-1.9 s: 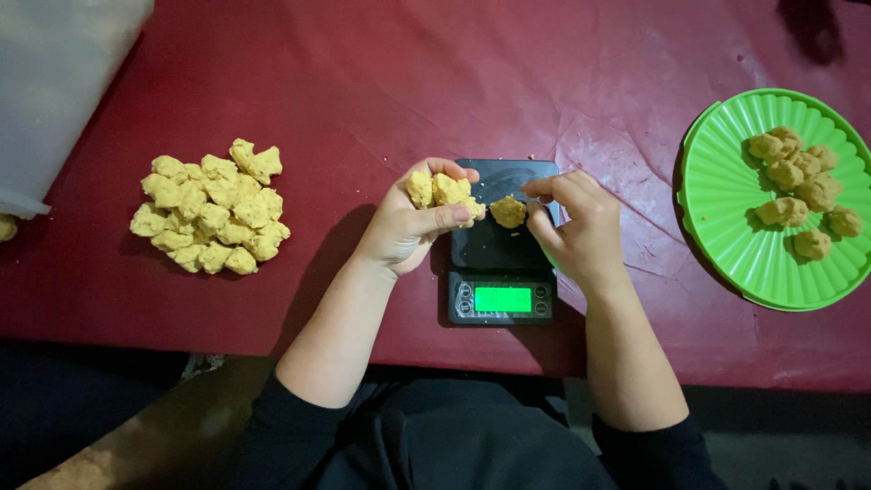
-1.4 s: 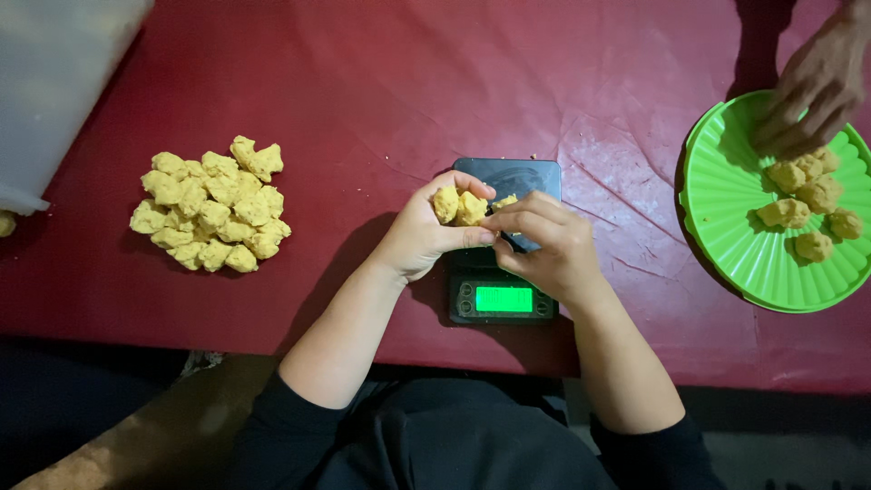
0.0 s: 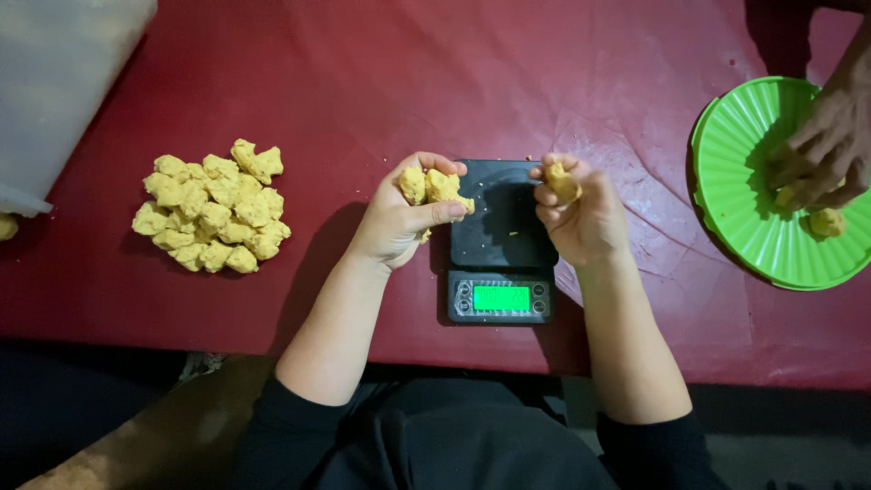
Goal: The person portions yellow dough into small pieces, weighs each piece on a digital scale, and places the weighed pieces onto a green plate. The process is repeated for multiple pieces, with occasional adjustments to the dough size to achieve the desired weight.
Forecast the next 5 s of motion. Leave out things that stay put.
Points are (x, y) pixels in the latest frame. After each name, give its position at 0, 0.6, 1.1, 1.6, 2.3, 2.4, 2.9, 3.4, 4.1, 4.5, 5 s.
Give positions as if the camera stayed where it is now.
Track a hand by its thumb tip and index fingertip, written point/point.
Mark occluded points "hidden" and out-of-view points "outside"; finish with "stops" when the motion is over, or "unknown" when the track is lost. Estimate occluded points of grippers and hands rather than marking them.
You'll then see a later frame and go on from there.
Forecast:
yellow dough piece: (562, 182) (551, 204) (541, 223) (528, 228) (536, 218) (537, 217) (559, 207) (555, 213) (527, 232) (551, 219) (566, 202)
yellow dough piece: hidden hidden hidden (486, 221) (498, 204) (500, 206) (509, 206) stops
yellow dough piece: (433, 189) (433, 188) (449, 195) (459, 202) (443, 186) (437, 181) (444, 197) (443, 198) (462, 225) (460, 223) (448, 204)
left hand: (465, 210)/(450, 168) (466, 210)/(451, 167) (463, 208)/(467, 170) (466, 224)/(479, 174) (455, 204)/(462, 171) (448, 202)/(452, 165) (474, 213)/(469, 176) (479, 210)/(468, 178) (499, 234)/(497, 226) (491, 228)/(492, 218) (456, 191)/(466, 179)
right hand: (575, 177)/(547, 157) (572, 172)/(575, 207) (536, 205)/(516, 189) (480, 236)/(494, 185) (499, 224)/(505, 189) (505, 225)/(506, 185) (527, 213)/(526, 195) (518, 215)/(523, 195) (484, 230)/(486, 221) (505, 218)/(515, 203) (542, 202)/(533, 179)

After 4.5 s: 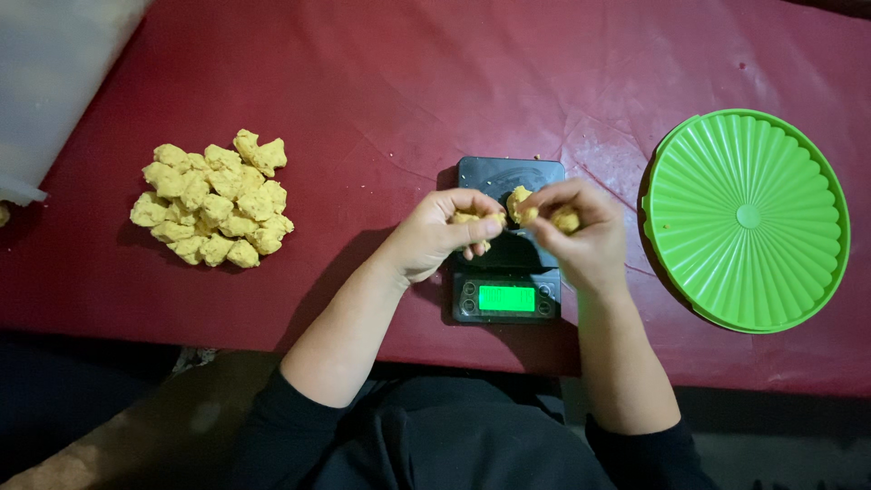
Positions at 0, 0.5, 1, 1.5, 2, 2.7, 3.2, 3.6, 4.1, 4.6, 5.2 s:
green ribbed plate: (747, 218) (747, 218) (749, 221) (717, 208) stops
yellow dough piece: (565, 219) (578, 202) (619, 201) (659, 200) stops
yellow dough piece: (520, 204) (520, 204) (520, 204) (520, 204) (520, 204) (519, 209) (603, 188) (640, 186) (691, 183) stops
yellow dough piece: hidden hidden hidden hidden hidden hidden hidden (472, 201) (495, 222) (517, 201) (513, 206)
yellow dough piece: (470, 220) (458, 202) (458, 202) (458, 202) (463, 215) (459, 208) (455, 203) (451, 212) (468, 234) (430, 215) (422, 211)
left hand: (501, 226)/(502, 217) (467, 189)/(478, 176) (468, 195)/(478, 187) (469, 191)/(477, 181) (477, 194)/(482, 189) (474, 194)/(480, 190) (467, 187)/(473, 186) (462, 180)/(477, 190) (486, 234)/(504, 190) (450, 219)/(463, 159) (438, 198)/(449, 144)
right hand: (516, 217)/(526, 202) (553, 202)/(544, 178) (658, 196)/(655, 192) (536, 215)/(535, 186) (530, 206)/(536, 202) (516, 230)/(510, 184) (596, 188)/(598, 165) (741, 151)/(716, 158) (500, 229)/(484, 206) (518, 220)/(511, 196) (504, 218)/(503, 198)

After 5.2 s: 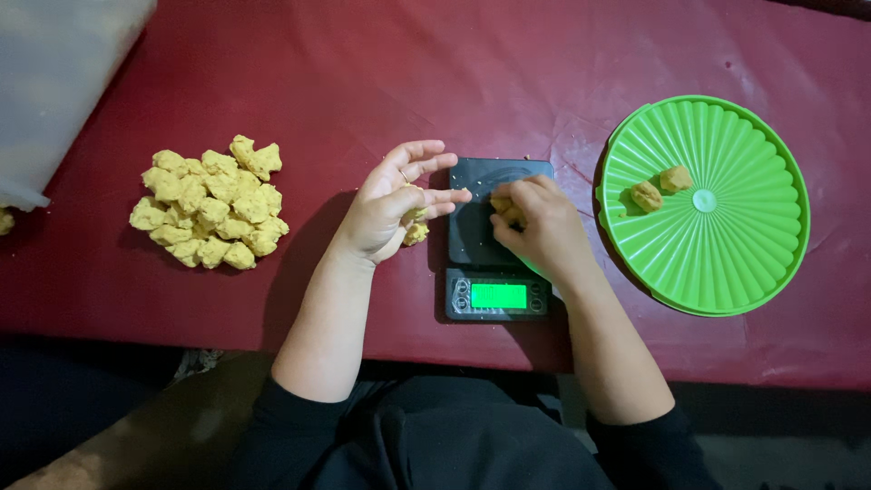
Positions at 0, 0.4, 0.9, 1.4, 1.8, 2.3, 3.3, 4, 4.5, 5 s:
yellow dough piece: (505, 207) hidden hidden hidden (515, 216) (516, 219) (597, 188) (715, 178) (725, 186) (727, 187)
yellow dough piece: (415, 212) (417, 194) (463, 210) (468, 220) (460, 207) (455, 204) (452, 201) (501, 207) (496, 203) (496, 203)
small yellow dough piece: (415, 233) (415, 233) (415, 233) (415, 233) (415, 233) (415, 233) (415, 233) (415, 233) (417, 233) (471, 217)
left hand: (430, 199)/(440, 147) (432, 174)/(430, 147) (480, 221)/(476, 191) (489, 238)/(486, 214) (476, 217)/(472, 192) (469, 212)/(466, 190) (468, 207)/(465, 185) (504, 223)/(502, 194) (423, 262)/(413, 218) (475, 239)/(478, 204)
right hand: (496, 219)/(494, 200) (508, 219)/(486, 206) (487, 227)/(477, 213) (491, 229)/(489, 227) (520, 210)/(525, 201) (537, 241)/(520, 198) (610, 167)/(594, 169) (745, 161)/(728, 163) (708, 164)/(702, 171) (489, 242)/(475, 220)

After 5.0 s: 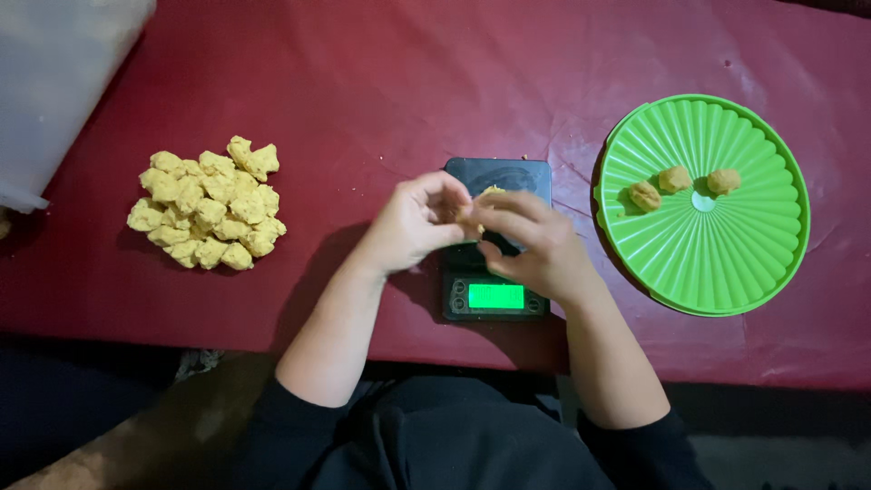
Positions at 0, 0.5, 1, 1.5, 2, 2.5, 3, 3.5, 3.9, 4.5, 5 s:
pile of yellow dough pieces: (210, 207) (210, 207) (210, 207) (210, 207) (210, 207) (210, 207) (210, 207) (210, 207) (200, 236) (223, 227) (375, 199)
yellow dough piece: (491, 196) (491, 196) (491, 196) (491, 196) (491, 196) (522, 188) (620, 201) (706, 213) hidden hidden hidden
small yellow dough piece: (467, 215) (482, 228) (460, 201) (477, 215) (467, 203) (451, 187) (399, 170) (430, 176) stops
left hand: (472, 237)/(474, 201) (485, 244)/(482, 212) (469, 212)/(462, 183) (485, 228)/(479, 197) (473, 213)/(464, 184) (458, 192)/(445, 168) (411, 177)/(400, 164) (366, 193)/(343, 163) (109, 296)/(60, 260) (156, 215)/(177, 162) (354, 169)/(357, 122)
right hand: (486, 239)/(470, 217) (485, 233)/(489, 221) (487, 222)/(487, 189) (483, 225)/(485, 212) (492, 221)/(498, 185) (515, 197)/(517, 174) (687, 150)/(674, 190) (728, 183)/(745, 183) (669, 180)/(686, 156) (662, 187)/(677, 160) (652, 183)/(666, 159)

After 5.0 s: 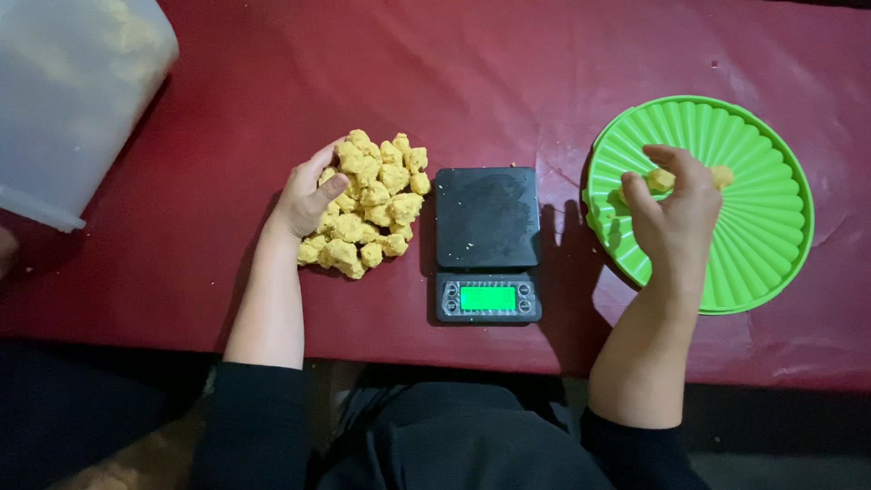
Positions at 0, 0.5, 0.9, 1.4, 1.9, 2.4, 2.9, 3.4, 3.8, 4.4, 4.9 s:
yellow dough piece: (404, 208) (405, 204) (405, 211) (495, 217) stops
yellow dough piece: hidden hidden hidden (400, 239) (492, 200) (483, 215) (468, 197) (469, 195) (467, 192) (480, 204) (469, 201)
left hand: (345, 177)/(352, 137) (379, 239)/(360, 180) (391, 263)/(379, 226) (406, 249)/(396, 237) (510, 219)/(501, 184) (506, 232)/(502, 207) (485, 209)/(478, 188) (487, 210)/(481, 179) (485, 206)/(477, 176) (503, 218)/(501, 195) (495, 211)/(491, 197)
right hand: (632, 176)/(643, 152) (436, 240)/(417, 211) (422, 225)/(411, 202) (497, 217)/(496, 203) (507, 219)/(504, 197) (501, 231)/(493, 220) (508, 219)/(514, 201) (528, 207)/(526, 194) (527, 214)/(512, 201) (504, 224)/(504, 211) (513, 218)/(513, 206)

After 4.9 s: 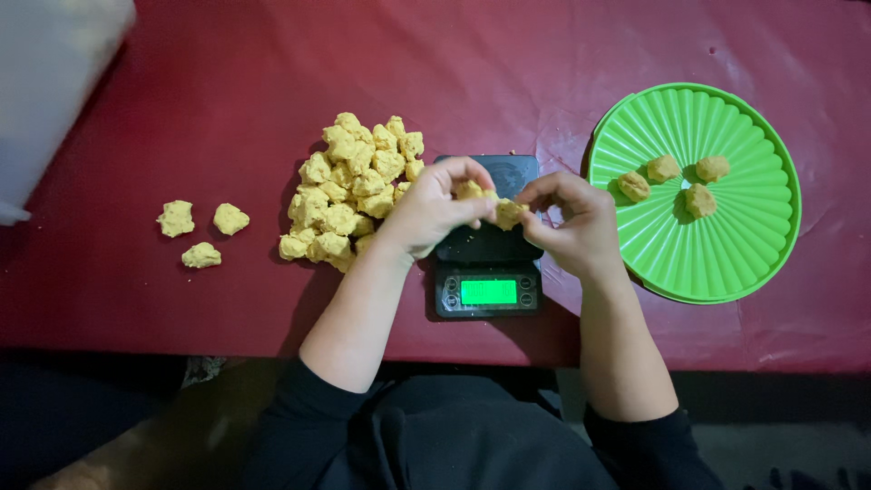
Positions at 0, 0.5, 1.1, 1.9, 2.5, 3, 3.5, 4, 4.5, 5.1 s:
yellow dough piece: (508, 214) (505, 215) (505, 216) (598, 193) (691, 171) stops
yellow dough piece: (472, 193) (456, 174) (454, 172) (392, 140) (364, 134) (415, 147) (470, 196) (468, 194) (443, 173) (436, 170)
yellow dough piece: hidden hidden hidden hidden (402, 201) (486, 218) stops
left hand: (499, 205)/(495, 189) (479, 184)/(478, 158) (480, 184)/(477, 157) (409, 146)/(401, 129) (383, 135)/(372, 118) (426, 159)/(429, 133) (490, 210)/(488, 186) (484, 209)/(484, 190) (457, 184)/(462, 168) (453, 181)/(456, 161)
right hand: (519, 213)/(520, 200) (522, 207)/(523, 192) (495, 231)/(506, 202) (705, 141)/(705, 140) (413, 219)/(412, 185) (493, 225)/(493, 201) (490, 206)/(486, 196) (493, 207)/(493, 202) (492, 214)/(489, 215) (469, 241)/(477, 199)

